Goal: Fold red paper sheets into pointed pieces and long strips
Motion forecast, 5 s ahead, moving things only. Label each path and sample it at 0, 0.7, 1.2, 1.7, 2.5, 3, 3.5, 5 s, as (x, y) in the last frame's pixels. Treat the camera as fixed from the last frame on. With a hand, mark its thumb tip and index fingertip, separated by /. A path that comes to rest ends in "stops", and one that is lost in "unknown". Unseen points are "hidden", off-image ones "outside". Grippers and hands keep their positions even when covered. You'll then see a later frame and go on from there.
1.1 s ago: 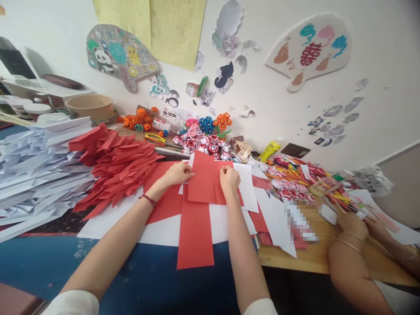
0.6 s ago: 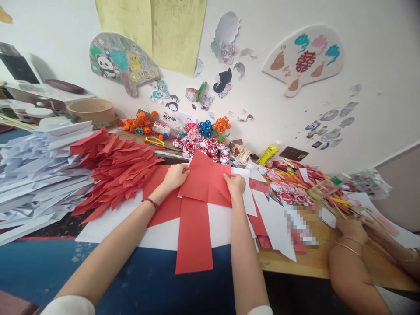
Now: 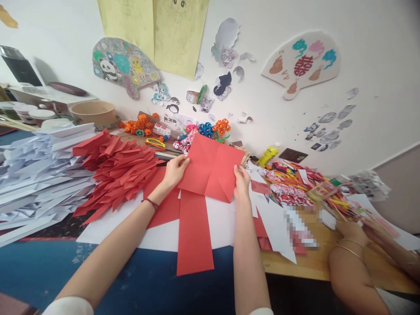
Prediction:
red paper sheet: (209, 168) (204, 170) (203, 181) (203, 182) (202, 182) (198, 182) (203, 174) (215, 166)
red paper half sheet: hidden hidden hidden hidden hidden (229, 178) (229, 188) (229, 188)
left hand: (189, 160)/(190, 163) (190, 163)/(190, 166) (197, 177)/(191, 183) unknown
right hand: (236, 166)/(235, 164) (238, 168)/(243, 164) (222, 177)/(222, 182) (222, 178)/(222, 181) (223, 177)/(222, 181) (222, 178)/(222, 181) (219, 168)/(215, 175) (222, 167)/(219, 169)

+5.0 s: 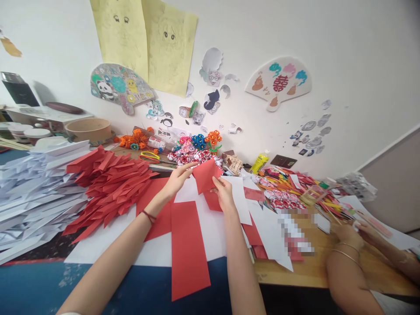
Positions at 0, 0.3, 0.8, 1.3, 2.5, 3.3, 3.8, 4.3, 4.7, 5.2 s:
red paper sheet: (207, 176) (201, 178) (195, 185) (190, 183) (202, 175) (202, 179) (202, 182) (200, 183) (197, 200) (202, 196)
left hand: (192, 169)/(198, 164) (198, 174)/(195, 168) (193, 178)/(191, 177) (187, 178)/(187, 172) (197, 173)/(193, 170) (198, 174)/(196, 170) (194, 172)/(194, 174) (191, 173)/(190, 178) (196, 183)/(191, 190) (191, 181)/(191, 187)
right hand: (214, 177)/(211, 179) (214, 175)/(210, 184) (215, 191)/(213, 200) (212, 210)/(205, 207) (209, 175)/(208, 173) (208, 179)/(207, 181) (209, 181)/(209, 179) (207, 183)/(207, 181) (197, 182)/(197, 183) (205, 177)/(206, 179)

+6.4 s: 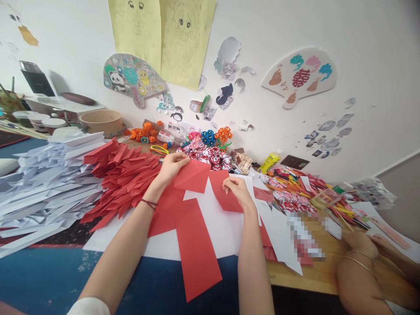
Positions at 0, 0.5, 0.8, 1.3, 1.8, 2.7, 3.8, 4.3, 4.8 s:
red paper sheet: (193, 176) (210, 177) (216, 183) (212, 176) (214, 194) (214, 196) (205, 190) (203, 192) (199, 189)
left hand: (193, 160)/(191, 164) (204, 168)/(202, 159) (209, 179)/(216, 172) (202, 164)/(200, 172) (212, 176)/(213, 177) (214, 178)/(212, 180) (197, 177)/(190, 177) (192, 179)/(186, 182) (191, 184)/(184, 184)
right hand: (224, 183)/(222, 186) (220, 176)/(217, 179) (226, 174)/(223, 179) (224, 175)/(221, 174) (217, 180)/(213, 180) (216, 179)/(214, 181) (217, 178)/(218, 180) (214, 181)/(215, 185) (214, 184)/(215, 190)

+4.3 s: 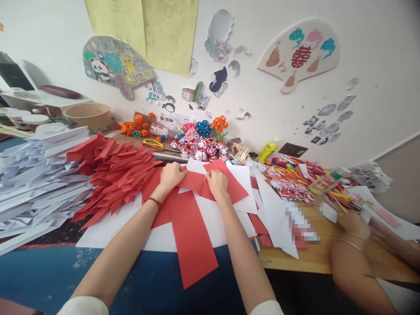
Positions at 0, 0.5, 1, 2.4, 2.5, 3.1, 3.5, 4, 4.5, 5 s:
red paper sheet: (199, 184) (194, 181) (188, 178) (210, 163) (211, 163) (201, 171) (200, 173) (196, 181) stops
left hand: (187, 171)/(182, 175) (186, 177)/(179, 177) (179, 174)/(176, 174) (203, 171)/(208, 167) (202, 170)/(207, 166) (199, 166)/(199, 167) (200, 167)/(199, 167) (198, 163)/(198, 165) stops
right hand: (210, 172)/(211, 176) (210, 176)/(212, 182) (210, 176)/(210, 182) (211, 167)/(207, 167) (212, 167)/(209, 169) (208, 170)/(208, 173) (208, 171)/(207, 175) (204, 175)/(204, 178) stops

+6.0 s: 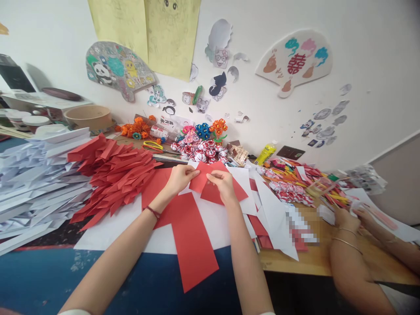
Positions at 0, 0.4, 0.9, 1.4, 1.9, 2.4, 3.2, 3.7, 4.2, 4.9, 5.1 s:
red paper sheet: (201, 178) (204, 174) (209, 170) (207, 178) (203, 186) (212, 178) (201, 189) (198, 182) (206, 173) (211, 175) (211, 175)
left hand: (200, 171)/(196, 177) (201, 171)/(197, 177) (200, 168)/(198, 174) (201, 174)/(200, 176) (202, 177)/(202, 181) (197, 174)/(196, 177) (197, 175)/(197, 180) (188, 167)/(189, 171) (196, 167)/(196, 169) (206, 176)/(207, 171) (210, 183)/(210, 174)
right hand: (208, 174)/(209, 180) (211, 172)/(212, 177) (215, 170)/(216, 173) (210, 172)/(211, 173) (207, 173)/(206, 175) (223, 167)/(223, 171) (205, 181)/(203, 183) (213, 185)/(212, 189) (214, 173)/(213, 176) (217, 171)/(223, 181) (216, 172)/(223, 182)

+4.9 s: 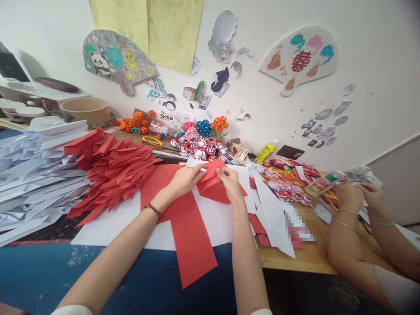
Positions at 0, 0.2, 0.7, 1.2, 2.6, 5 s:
red paper sheet: (211, 172) (211, 172) (208, 178) (205, 186) (207, 180) (207, 173)
left hand: (206, 173)/(207, 168) (211, 180)/(211, 171) (207, 170)/(206, 172) (208, 171)/(206, 172) (207, 171)/(203, 173) (202, 166)/(197, 172)
right hand: (217, 168)/(223, 179) (217, 169)/(223, 179) (217, 169)/(215, 168) (212, 174)/(210, 171) stops

